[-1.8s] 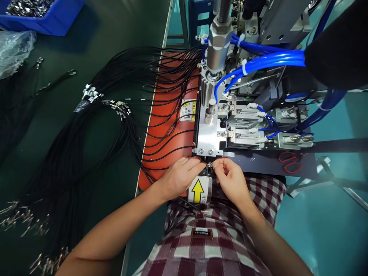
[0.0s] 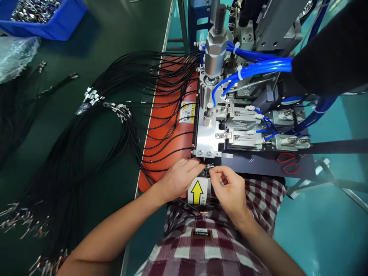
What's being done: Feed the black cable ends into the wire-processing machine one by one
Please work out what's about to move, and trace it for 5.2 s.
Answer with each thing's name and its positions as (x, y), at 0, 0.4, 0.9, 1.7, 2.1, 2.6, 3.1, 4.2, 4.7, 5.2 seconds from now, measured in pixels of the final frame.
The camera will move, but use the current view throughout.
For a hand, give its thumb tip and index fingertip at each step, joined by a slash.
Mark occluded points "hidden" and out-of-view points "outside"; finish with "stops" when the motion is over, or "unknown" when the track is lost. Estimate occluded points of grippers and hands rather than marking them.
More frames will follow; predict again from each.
black cable with stripped end: (155, 171) (154, 171) (155, 172) (155, 172) (155, 171) (156, 171) (155, 175) (151, 161) stops
left hand: (200, 173)/(204, 167) (201, 173)/(204, 167) (197, 174)/(204, 166) (199, 174)/(206, 166) (200, 175)/(206, 167) (199, 175)/(207, 167) (199, 173)/(207, 166) (182, 165)/(187, 150) (186, 209)/(191, 207) (201, 197)/(207, 191)
right hand: (212, 170)/(211, 174) (213, 166)/(212, 171) (214, 160)/(212, 167) (212, 162)/(212, 167) (216, 163)/(215, 168) (212, 162)/(211, 167) (212, 163)/(210, 167) (232, 176)/(228, 177) (230, 191)/(228, 195) (215, 192)/(212, 194)

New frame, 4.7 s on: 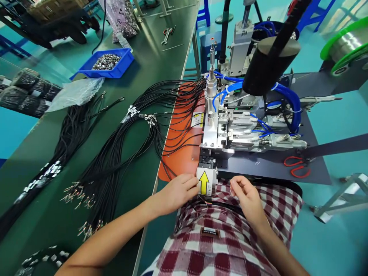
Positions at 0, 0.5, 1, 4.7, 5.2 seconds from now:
bundle of black cables with white labels: (132, 111) (132, 111) (132, 111) outside (57, 155)
left hand: (195, 192)/(199, 193) (206, 178)/(211, 174) (210, 173)/(214, 177) outside (96, 128)/(93, 125)
right hand: (232, 181)/(231, 185) (217, 175)/(215, 177) (219, 169)/(216, 172) unknown

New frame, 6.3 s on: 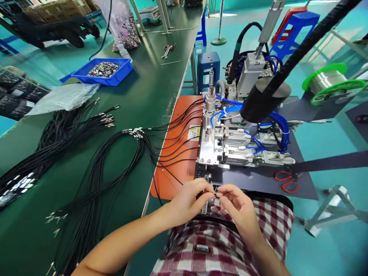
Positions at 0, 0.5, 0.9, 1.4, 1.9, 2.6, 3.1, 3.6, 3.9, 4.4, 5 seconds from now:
left hand: (212, 192)/(213, 197) (213, 191)/(216, 193) (210, 194)/(209, 199) (209, 188)/(215, 191) (208, 188)/(216, 187) (211, 189)/(213, 187) (211, 185)/(209, 186) (209, 183)/(207, 184) (210, 183)/(207, 185) (208, 184)/(209, 184) (199, 179)/(207, 175)
right hand: (219, 195)/(218, 191) (225, 188)/(220, 188) (219, 186)/(217, 190) (219, 186)/(215, 190) (215, 185)/(215, 189) (212, 191)/(212, 193) (210, 189)/(211, 193) (211, 187)/(209, 190) (211, 185)/(210, 184) (215, 180)/(215, 186) (212, 172)/(212, 178)

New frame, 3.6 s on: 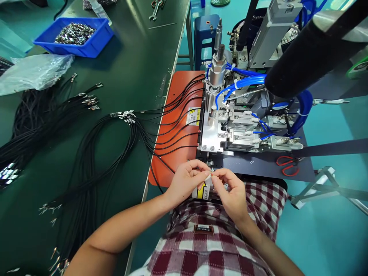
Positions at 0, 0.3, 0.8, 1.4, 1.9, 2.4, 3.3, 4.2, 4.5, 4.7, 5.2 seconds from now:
left hand: (213, 172)/(209, 173) (214, 172)/(210, 174) (211, 173)/(212, 172) (200, 166)/(209, 162) stops
right hand: (214, 176)/(212, 178) (214, 173)/(213, 172) (219, 168)/(218, 174) (214, 159)/(215, 165) (214, 159)/(215, 164) (214, 160)/(215, 165) (214, 161)/(214, 165) (215, 161)/(215, 165) (216, 160)/(215, 166) (215, 162)/(215, 167) (217, 164)/(216, 168)

